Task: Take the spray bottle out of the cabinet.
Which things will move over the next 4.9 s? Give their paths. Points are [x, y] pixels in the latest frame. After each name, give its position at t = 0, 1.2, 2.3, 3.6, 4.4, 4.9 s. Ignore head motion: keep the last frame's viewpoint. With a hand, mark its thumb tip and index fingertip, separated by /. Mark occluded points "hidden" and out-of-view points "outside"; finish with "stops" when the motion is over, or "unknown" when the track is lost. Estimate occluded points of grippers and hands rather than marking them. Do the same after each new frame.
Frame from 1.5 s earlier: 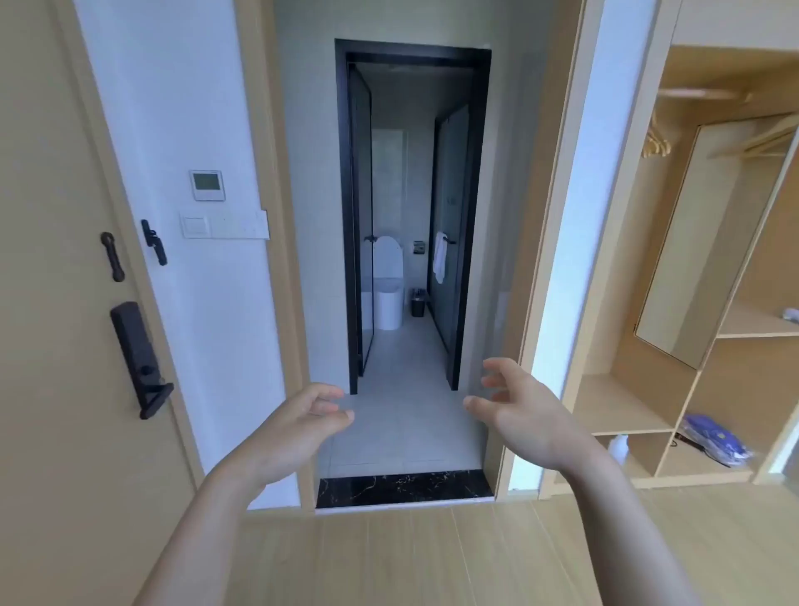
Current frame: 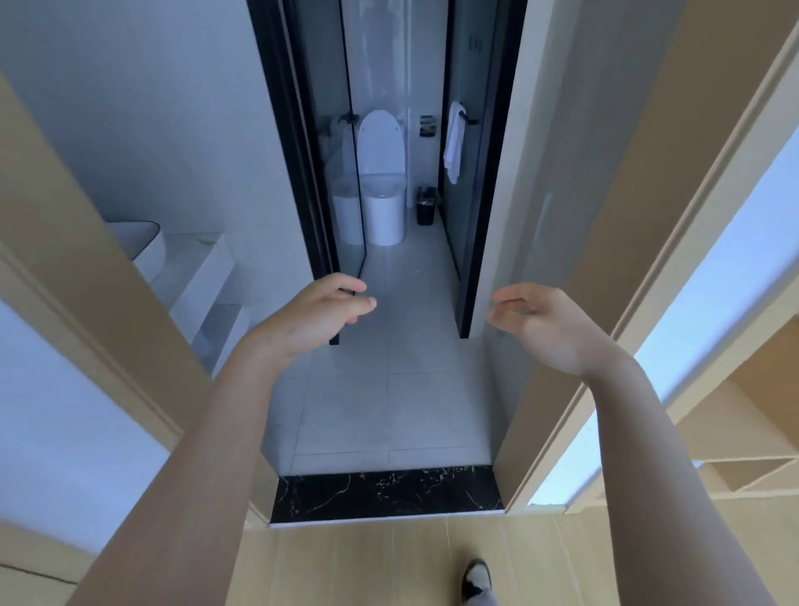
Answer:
left hand: [372, 298]/[370, 287] [280, 197]/[276, 198] [200, 261]/[194, 272] [255, 333]/[248, 335] [212, 349]/[200, 350] unknown
right hand: [489, 308]/[491, 294] [355, 171]/[356, 171] [229, 249]/[235, 256] [246, 313]/[242, 310] [207, 327]/[205, 327] unknown

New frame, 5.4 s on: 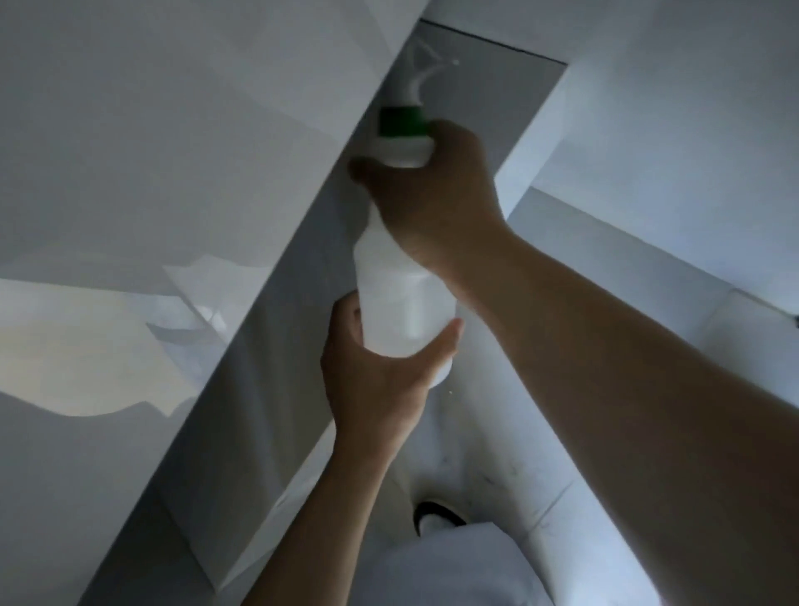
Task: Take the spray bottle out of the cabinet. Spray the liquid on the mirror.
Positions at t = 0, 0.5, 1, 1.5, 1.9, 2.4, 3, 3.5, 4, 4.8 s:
white spray bottle with green trigger: [402, 256] [608, 388] hidden hidden hidden hidden hidden hidden hidden hidden
left hand: [457, 328]/[394, 291] [659, 559]/[538, 449] unknown
right hand: [347, 161]/[376, 142] [624, 228]/[609, 289] unknown

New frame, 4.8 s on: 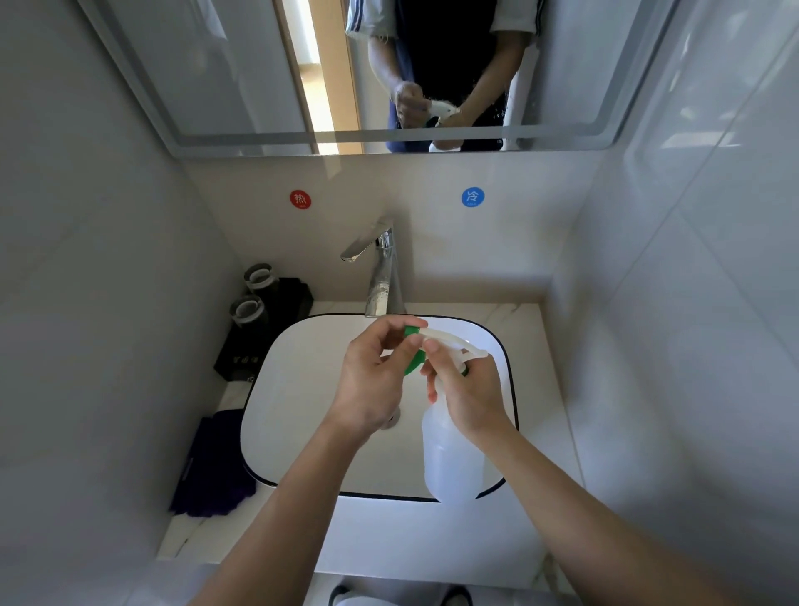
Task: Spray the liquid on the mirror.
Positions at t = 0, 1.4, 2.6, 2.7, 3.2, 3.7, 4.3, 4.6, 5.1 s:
white spray bottle with green trigger: [451, 422] [450, 430] [448, 435] [449, 435] [447, 434] [449, 434] [436, 431] [433, 422] [419, 394]
left hand: [412, 337]/[424, 329] [415, 342]/[426, 334] [402, 343]/[423, 347] [403, 342]/[422, 347] [407, 324]/[426, 327] [411, 329]/[422, 353] [401, 429]/[404, 414] [430, 485]/[414, 423] [414, 463]/[386, 388]
right hand: [431, 338]/[423, 370] [434, 346]/[428, 381] [432, 349]/[425, 381] [432, 349]/[426, 382] [432, 348]/[427, 383] [433, 349]/[424, 379] [420, 376]/[394, 357] [416, 342]/[406, 343] [475, 309]/[455, 316]

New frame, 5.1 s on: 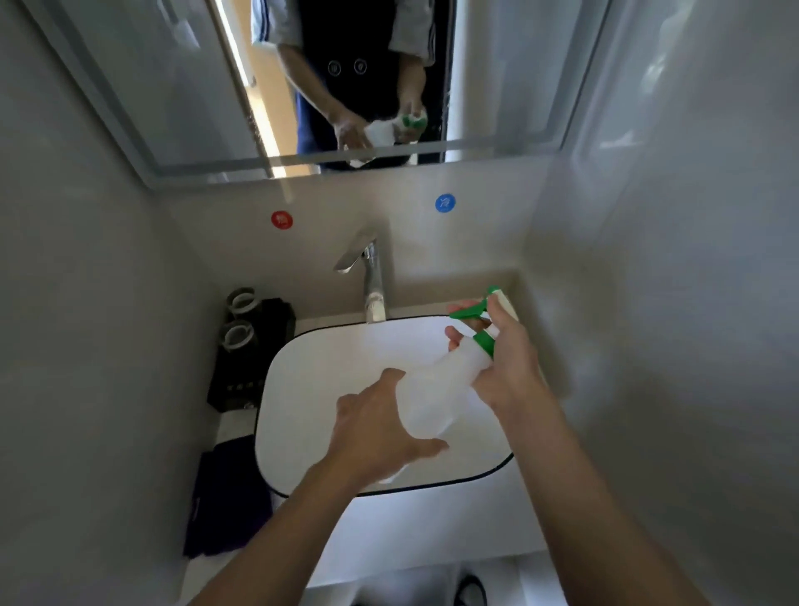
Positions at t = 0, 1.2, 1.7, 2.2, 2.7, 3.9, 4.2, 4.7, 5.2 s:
white spray bottle with green trigger: [444, 379] [538, 292] [532, 262] [493, 232] [515, 217] [642, 23] outside outside outside
left hand: [454, 439]/[412, 379] [552, 371]/[518, 302] [551, 330]/[514, 261] [518, 298]/[475, 236] [543, 286]/[497, 225] [694, 107]/[625, 52] [735, 45]/outside outside outside
right hand: [482, 296]/[464, 305] [574, 166]/[571, 176] [575, 139]/[566, 162] [523, 93]/[509, 128] [541, 52]/[521, 97] outside outside outside unknown

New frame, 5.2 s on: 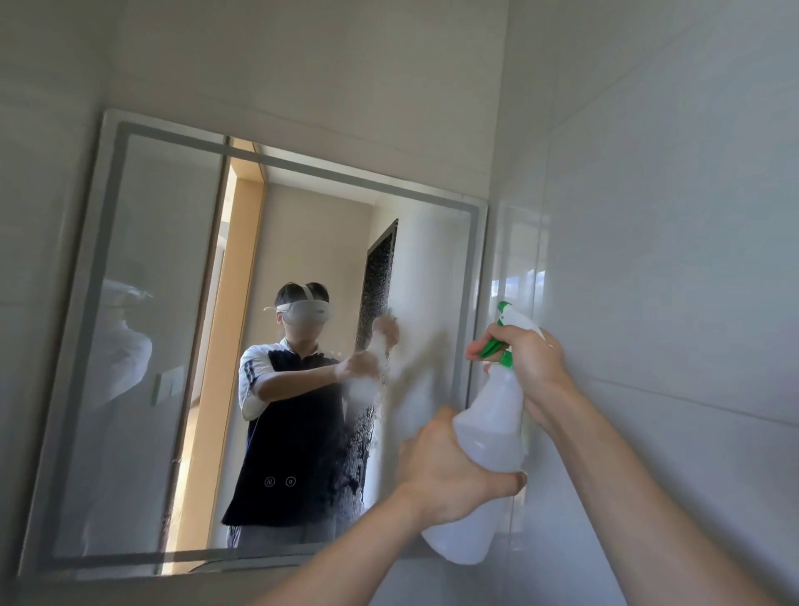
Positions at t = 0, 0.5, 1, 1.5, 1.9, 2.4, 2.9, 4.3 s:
white spray bottle with green trigger: [489, 431] [489, 412] [484, 357] [505, 329] [495, 331] [426, 326] [385, 337] [343, 495]
left hand: [527, 481]/[475, 436] [526, 452]/[478, 409] [520, 389]/[489, 361] [537, 357]/[517, 340] [528, 361]/[497, 335] [457, 361]/[424, 328] [413, 370]/[385, 334] [377, 542]/[343, 488]
right hand: [488, 337]/[482, 347] [492, 325]/[490, 329] [489, 271]/[487, 282] [513, 247]/[502, 252] [498, 244]/[491, 252] [427, 245]/[424, 243] [390, 228]/[384, 251] [365, 348]/[352, 401]

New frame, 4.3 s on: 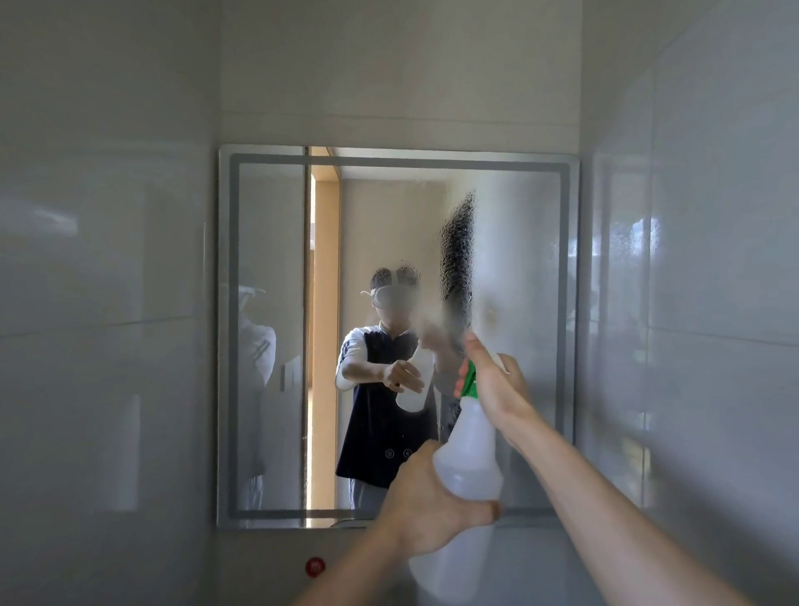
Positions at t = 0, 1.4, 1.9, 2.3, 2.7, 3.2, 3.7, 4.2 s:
white spray bottle with green trigger: [466, 469] [441, 602] outside outside outside outside outside outside
left hand: [505, 513]/[463, 463] outside/[442, 595] outside outside outside outside outside outside
right hand: [469, 330]/[462, 381] [440, 475]/[437, 496] [442, 543]/[435, 556] [456, 573]/[448, 588] [445, 585]/outside [390, 585]/[382, 600] [327, 580]/[320, 598] [292, 570]/[290, 586]

